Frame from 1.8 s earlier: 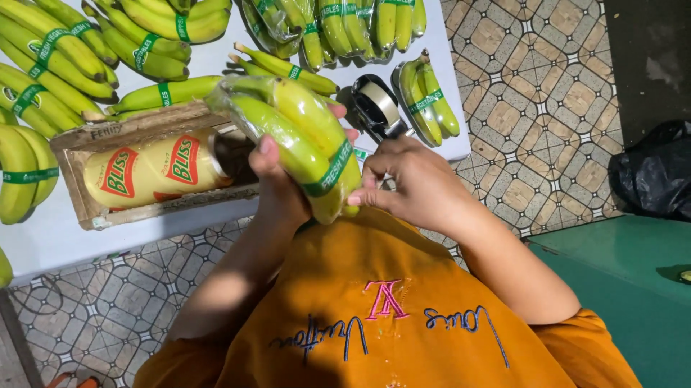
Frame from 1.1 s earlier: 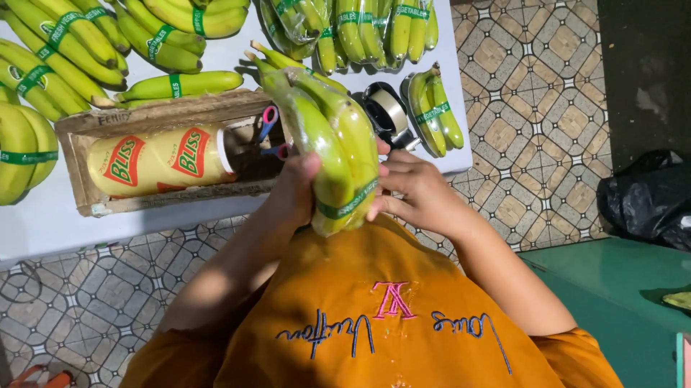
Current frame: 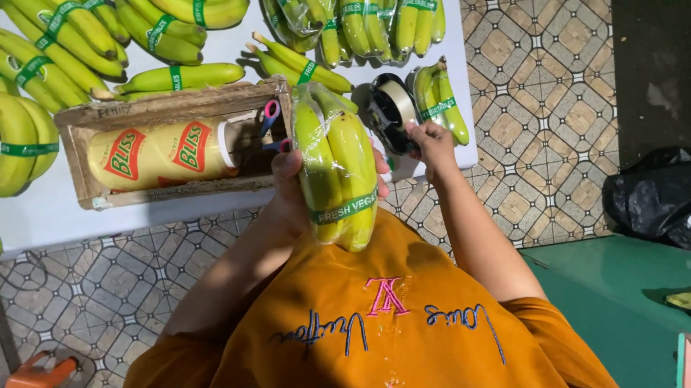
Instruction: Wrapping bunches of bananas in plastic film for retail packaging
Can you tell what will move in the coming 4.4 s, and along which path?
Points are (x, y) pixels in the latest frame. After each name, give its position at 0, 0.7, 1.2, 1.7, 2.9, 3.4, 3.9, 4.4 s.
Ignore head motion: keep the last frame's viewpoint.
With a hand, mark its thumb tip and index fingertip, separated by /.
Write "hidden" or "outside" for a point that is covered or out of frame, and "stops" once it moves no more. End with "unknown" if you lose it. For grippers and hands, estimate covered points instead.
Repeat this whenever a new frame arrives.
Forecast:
banana bunch with green band: (335, 170) (337, 175) (342, 176) (389, 195) (396, 214) (401, 244) (407, 251) (410, 241)
left hand: (290, 160)/(372, 146) (293, 157)/(371, 147) (302, 161)/(377, 150) (402, 253)/(406, 214) (404, 266)/(410, 214) (394, 297)/(404, 263) (386, 315)/(433, 250) (375, 318)/(420, 235)
right hand: (407, 125)/(413, 135) (423, 138)/(432, 154) (428, 150)/(437, 161) (432, 160)/(432, 171) (425, 239)/(452, 214) (433, 234)/(439, 228) (427, 244)/(432, 245) (428, 240)/(436, 236)

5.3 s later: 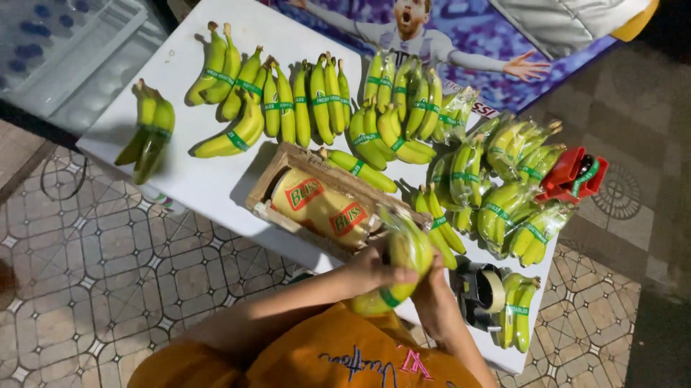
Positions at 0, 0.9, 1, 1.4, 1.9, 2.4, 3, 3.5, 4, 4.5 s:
banana bunch with green band: (399, 264) (290, 65) (275, 6) (300, 17) (304, 33) (293, 50) stops
banana bunch with green band: (234, 137) (234, 137) (234, 137) (234, 137) (234, 137) (234, 137) (256, 155) (235, 137) (297, 165) (343, 185)
green and silver utility knife: (438, 298) (438, 298) (438, 298) (438, 298) (438, 298) (438, 298) (438, 298) (438, 298) (438, 298) (423, 285)
left hand: (415, 276)/(426, 250) (306, 80)/(296, 78) (299, 31)/(285, 31) (316, 36)/(293, 34) (310, 59)/(300, 39) (227, 108)/(222, 109) (259, 168)/(247, 136) (259, 144)/(231, 127) (289, 124)/(328, 150) (354, 145)/(365, 167)
right hand: (436, 272)/(416, 241) (376, 214)/(394, 203) (378, 229)/(392, 220) (375, 245)/(390, 233) (375, 241)/(387, 232) (370, 228)/(381, 223) (375, 233)/(382, 226) (379, 235)/(388, 228) (404, 248)/(412, 240) (429, 301)/(435, 288)

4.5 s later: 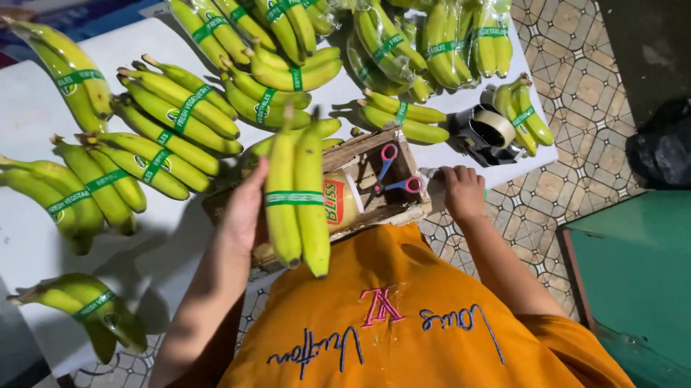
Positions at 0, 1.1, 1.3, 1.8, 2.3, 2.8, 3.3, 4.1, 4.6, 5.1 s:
banana bunch with green band: (297, 197) (423, 196) (419, 192) (416, 193) (414, 191) (415, 192) (404, 195) (416, 198) (412, 190) (404, 191)
left hand: (263, 153)/(295, 154) (382, 170)/(399, 200) (377, 170)/(395, 201) (379, 169)/(397, 201) (379, 170)/(394, 201) (383, 171)/(400, 199) (372, 180)/(392, 205) (384, 181)/(402, 210) (380, 182)/(404, 207) (376, 184)/(403, 209)
right hand: (449, 182)/(445, 168) (445, 191)/(446, 171) (442, 196)/(447, 192) (443, 196)/(447, 194) (444, 195)/(447, 198) (445, 183)/(448, 186) (439, 192)/(441, 192) stops

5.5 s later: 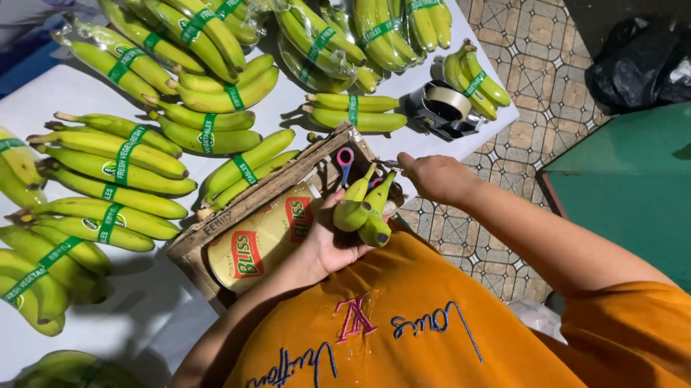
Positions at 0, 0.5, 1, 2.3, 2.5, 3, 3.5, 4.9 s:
banana bunch with green band: (363, 208) (359, 206) (311, 217) (353, 189) (372, 185) (356, 209) (380, 172) (258, 212)
green and silver utility knife: (390, 164) (387, 166) (404, 158) (392, 201) stops
yellow Bliss plastic film roll: (262, 239) (262, 239) (262, 239) (271, 241) (273, 241) (280, 236) (274, 248) (265, 277)
left hand: (343, 188)/(370, 209) (341, 187)/(371, 205) (277, 192)/(320, 191) (243, 264)/(215, 254) (261, 256)/(237, 240) (276, 215)/(272, 215) (262, 210)/(259, 215) (238, 218)/(241, 217)
right hand: (408, 174)/(406, 167) (407, 183)/(406, 174) (406, 174)/(407, 167) (362, 214)/(343, 204) (372, 228)/(354, 190) (384, 243)/(369, 192) (406, 217)/(378, 167) (278, 253)/(253, 213)

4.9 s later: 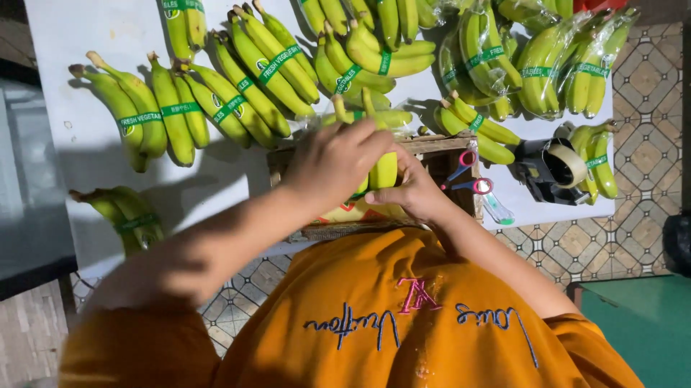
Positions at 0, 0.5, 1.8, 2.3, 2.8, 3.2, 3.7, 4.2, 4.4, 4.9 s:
banana bunch with green band: (374, 156) (363, 152) (362, 168) (361, 163) (357, 146) (355, 144) (349, 141) (355, 143) (350, 141) (351, 139)
left hand: (388, 143)/(388, 144) (354, 155)/(325, 112) (367, 217)/(346, 192) (365, 218)/(358, 207) (357, 197)/(362, 185) (358, 198)/(359, 182) (361, 195)/(346, 180) (360, 196)/(353, 184) (359, 195)/(348, 186) (365, 192)/(346, 178)
right hand: (368, 200)/(369, 155) (362, 204)/(362, 152) (391, 155)/(371, 177) (390, 175)/(373, 159) (411, 233)/(393, 215) (397, 219)/(390, 216) (403, 212)/(399, 210) (405, 198)/(401, 197) (419, 190)/(416, 192) (394, 223)/(391, 203)

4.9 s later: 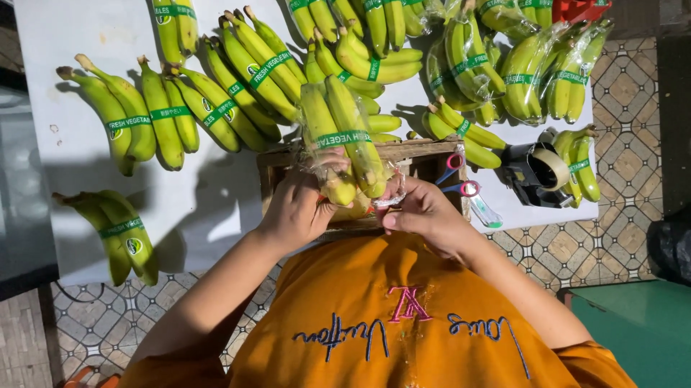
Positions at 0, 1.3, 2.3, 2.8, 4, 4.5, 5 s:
banana bunch with green band: (341, 140) (347, 155) (356, 147) (354, 138) (335, 137) (326, 145) (338, 146)
left hand: (355, 192)/(336, 178) (352, 206)/(348, 201) (335, 189)/(328, 194) (320, 152)/(324, 151) (338, 159)/(338, 121) (334, 149)/(323, 127) (337, 144)/(334, 133)
right hand: (385, 224)/(382, 205) (381, 199)/(373, 196) (368, 180)/(365, 143) (361, 159)/(361, 130) (357, 150)/(347, 106) (366, 141)/(359, 117) (443, 184)/(433, 183)

